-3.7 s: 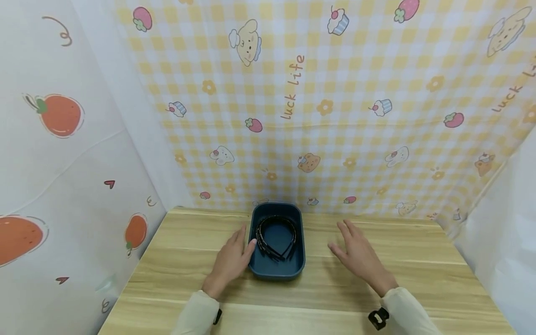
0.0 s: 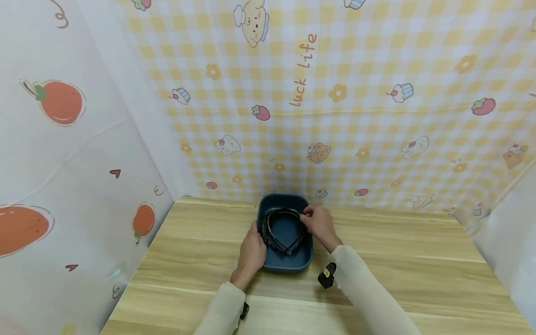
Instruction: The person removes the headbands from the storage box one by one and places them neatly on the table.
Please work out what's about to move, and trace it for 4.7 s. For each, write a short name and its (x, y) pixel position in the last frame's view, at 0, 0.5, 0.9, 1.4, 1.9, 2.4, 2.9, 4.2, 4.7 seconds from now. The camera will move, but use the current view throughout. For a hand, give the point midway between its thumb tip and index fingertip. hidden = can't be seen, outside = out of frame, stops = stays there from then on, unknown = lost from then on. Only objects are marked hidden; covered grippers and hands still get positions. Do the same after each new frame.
thin black headband: (292, 210) (295, 208) (302, 201) (313, 200) (320, 203) (323, 202) (326, 201) (328, 211) (327, 211)
right hand: (299, 215) (303, 212) (307, 211) (318, 211) (329, 212) (336, 213) (341, 215) (341, 222) (340, 222)

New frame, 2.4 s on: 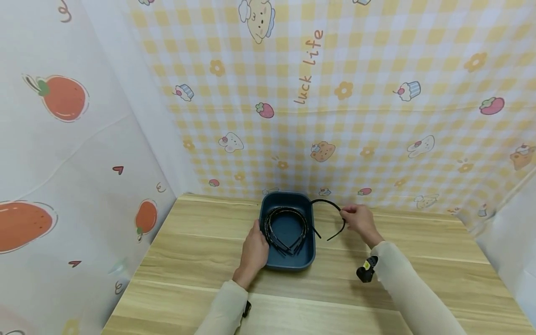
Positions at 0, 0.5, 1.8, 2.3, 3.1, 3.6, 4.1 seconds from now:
thin black headband: (327, 201) (329, 200) (331, 211) stops
right hand: (339, 212) (344, 214) (344, 221) (343, 221) (344, 221) (337, 214) (317, 207)

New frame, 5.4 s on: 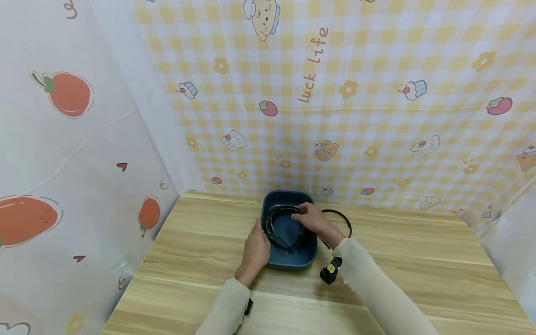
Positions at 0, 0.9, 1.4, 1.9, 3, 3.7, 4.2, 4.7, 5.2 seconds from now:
black toothed headband: hidden (289, 207) (289, 208) (292, 205) (304, 194) (321, 195) (334, 197) (346, 201) (358, 205)
right hand: (293, 212) (294, 217) (295, 218) (302, 215) (318, 207) (335, 207) (350, 209) (362, 213) (375, 216)

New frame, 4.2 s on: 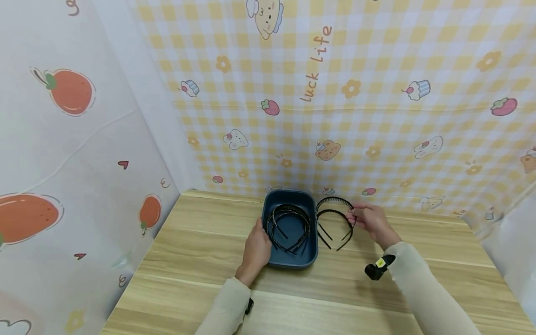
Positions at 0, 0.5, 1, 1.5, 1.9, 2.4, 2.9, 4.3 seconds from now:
black toothed headband: (336, 197) (348, 202) (359, 205) (370, 209) (372, 212) stops
right hand: (351, 209) (363, 213) (376, 217) (387, 221) (389, 224) (389, 225) (390, 224) (364, 209)

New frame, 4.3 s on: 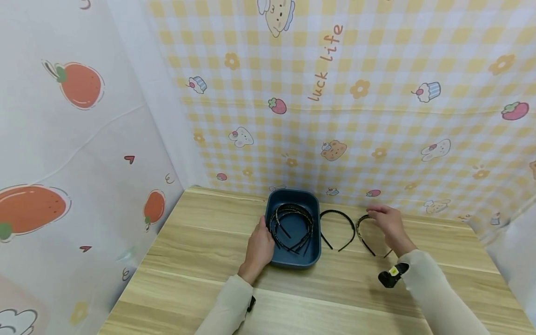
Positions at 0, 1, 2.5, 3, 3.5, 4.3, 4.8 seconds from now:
slim black headband: hidden hidden hidden (293, 206) (292, 207) (297, 209) (303, 203)
right hand: (368, 211) (319, 210) (295, 214) (297, 214) (296, 225) (307, 220) (314, 216)

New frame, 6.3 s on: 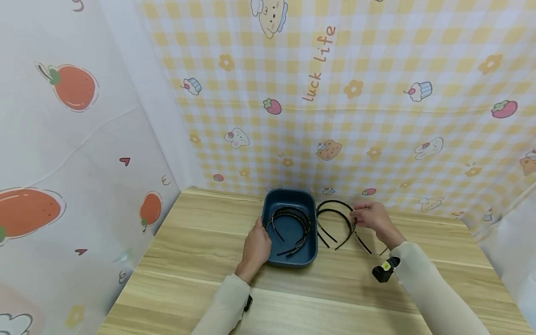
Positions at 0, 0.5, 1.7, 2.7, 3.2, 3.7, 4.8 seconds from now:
slim black headband: (336, 201) (355, 204) (389, 212) (406, 218) (414, 220) stops
right hand: (351, 210) (370, 216) (405, 227) unknown

